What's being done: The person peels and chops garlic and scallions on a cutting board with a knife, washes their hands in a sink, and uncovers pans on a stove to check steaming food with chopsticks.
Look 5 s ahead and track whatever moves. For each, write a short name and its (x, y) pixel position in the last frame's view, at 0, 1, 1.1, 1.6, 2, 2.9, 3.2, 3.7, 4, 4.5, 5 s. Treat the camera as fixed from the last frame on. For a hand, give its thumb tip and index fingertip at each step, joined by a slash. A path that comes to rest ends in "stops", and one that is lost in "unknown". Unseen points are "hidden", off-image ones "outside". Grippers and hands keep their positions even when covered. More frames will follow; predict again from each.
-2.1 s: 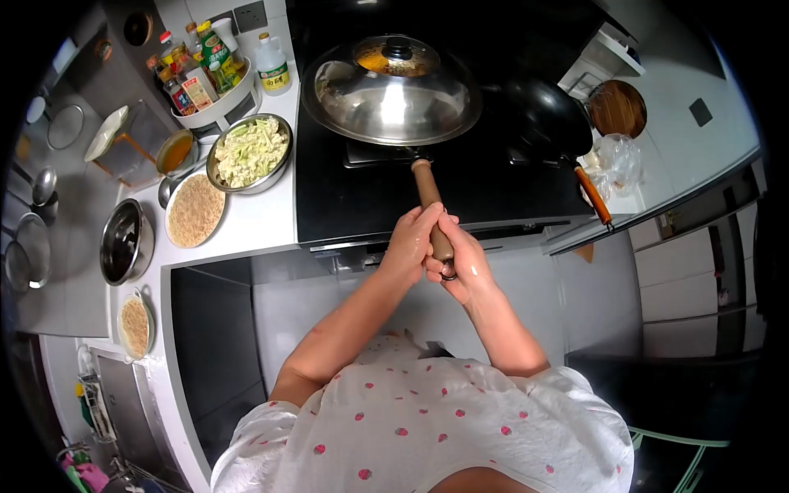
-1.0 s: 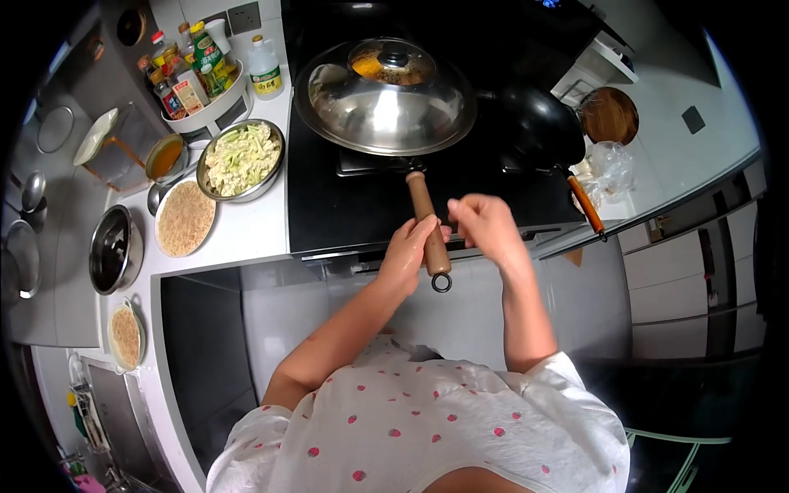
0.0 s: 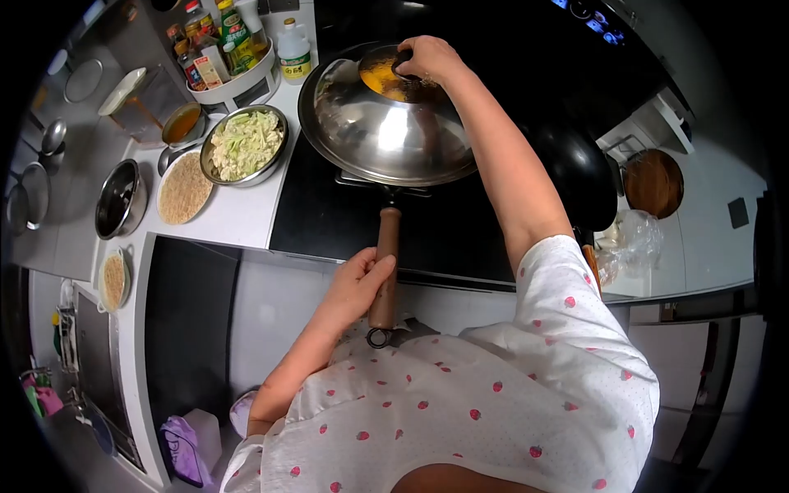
domed steel wok lid: (394, 116) (574, 158) (586, 166) (584, 177) (586, 173) (579, 163) (581, 168) (575, 172) (573, 171) (582, 171) (582, 171)
left hand: (390, 256)/(394, 256) (441, 302)/(446, 279) (480, 299)/(489, 280) (535, 287)/(540, 275) (536, 286)/(539, 276) (465, 311)/(475, 297) (439, 305)/(447, 292) (456, 282)/(455, 269) (465, 276)/(466, 262) (481, 282)/(488, 268) (403, 245)/(408, 233)
right hand: (399, 72)/(401, 47) (602, 119)/(607, 105) (609, 133)/(615, 121) (607, 150)/(608, 136) (608, 149)/(609, 136) (605, 142)/(607, 129) (603, 147)/(606, 134) (599, 152)/(601, 141) (596, 146)/(598, 133) (515, 122)/(501, 114) (479, 124)/(455, 112)

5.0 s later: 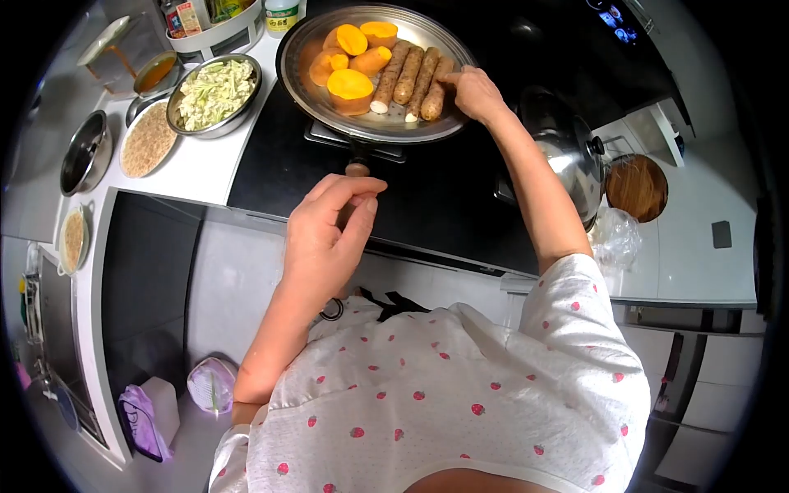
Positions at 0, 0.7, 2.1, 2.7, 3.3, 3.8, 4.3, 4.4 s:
left hand: (367, 202)/(375, 189) (315, 210)/(323, 197) (52, 340)/(57, 332) outside outside outside outside outside
right hand: (467, 91)/(443, 76) (452, 93)/(451, 89) (47, 334)/(47, 334) outside outside outside unknown

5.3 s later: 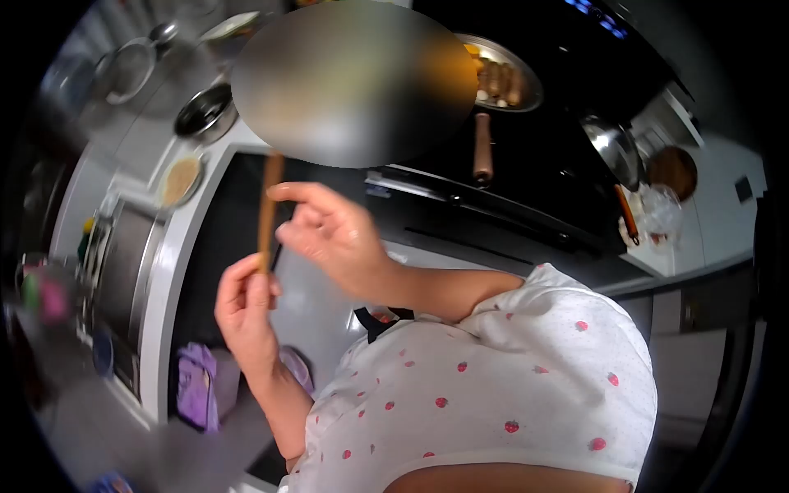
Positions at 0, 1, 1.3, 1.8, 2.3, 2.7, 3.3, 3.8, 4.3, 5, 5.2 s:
wooden chopstick: (268, 212) (541, 42) (493, 40) (477, 41) (474, 41) (474, 44) (476, 39) (475, 40) (490, 29) (538, 47) (534, 46)
left hand: (260, 272)/(259, 256) (480, 129)/(487, 144) (491, 130)/(495, 138) (492, 129)/(494, 137) (492, 130)/(492, 139) (491, 131)/(493, 139) (491, 130)/(492, 139) (487, 126)/(488, 137) (485, 123)/(484, 133) (488, 124)/(491, 131) (488, 125)/(491, 131)
right hand: (280, 233)/(269, 196) (540, 38)/(529, 38) (510, 25)/(507, 31) (487, 17)/(492, 24) (479, 16)/(485, 23) (478, 22)/(482, 28) (476, 18)/(483, 24) (478, 19)/(484, 25) (502, 1)/(508, 9) (546, 32)/(549, 39) (540, 31)/(545, 37)

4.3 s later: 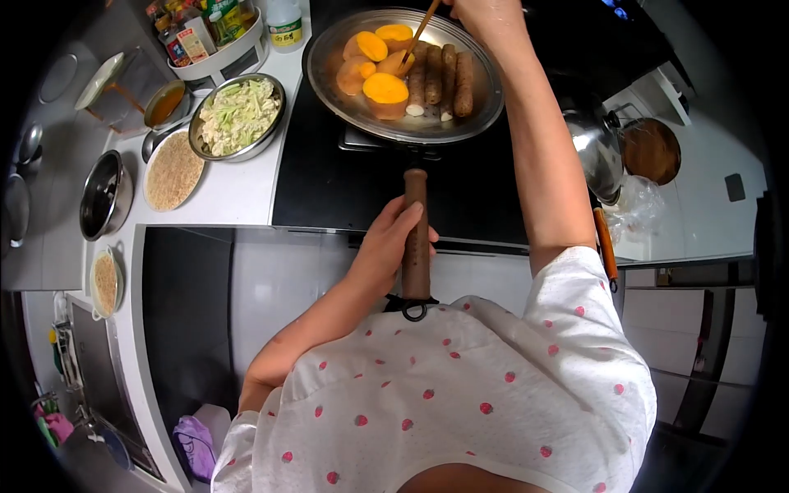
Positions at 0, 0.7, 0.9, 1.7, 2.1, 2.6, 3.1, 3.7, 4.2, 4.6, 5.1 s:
domed steel wok lid: (595, 148) (595, 148) (595, 148) (595, 148) (595, 148) (595, 148) (595, 148) (598, 148) (578, 135) (585, 121) (452, 83)
wooden chopstick: (425, 20) (508, 37) (499, 37) (491, 38) (496, 37) (524, 29) (394, 141) (506, 167) (533, 143) (507, 154) (309, 206)
right hand: outside (523, 14)/(527, 24) (513, 12)/(519, 22) (505, 9)/(512, 17) (509, 9)/(514, 19) (521, 35)/(520, 29) (415, 245)/(407, 221) (610, 121)/(615, 118) (604, 114)/(611, 110) (617, 99)/(624, 94) (480, 28)/(487, 9)

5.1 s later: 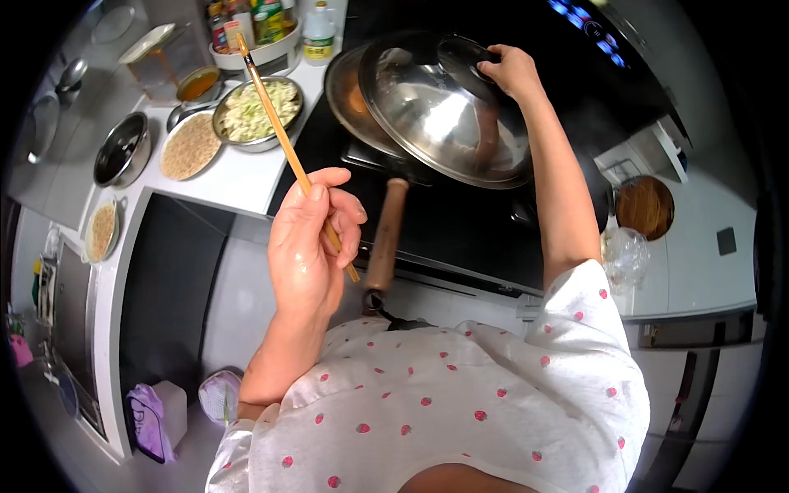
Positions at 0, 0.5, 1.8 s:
domed steel wok lid: (446, 111) (400, 100) (180, 217)
wooden chopstick: (297, 166) (202, 183) (134, 357)
left hand: (316, 185)/(344, 171) (213, 194)/(240, 182) (128, 360)/(132, 337)
right hand: (480, 65)/(490, 50) (430, 57)/(440, 43) (168, 355)/(174, 344)

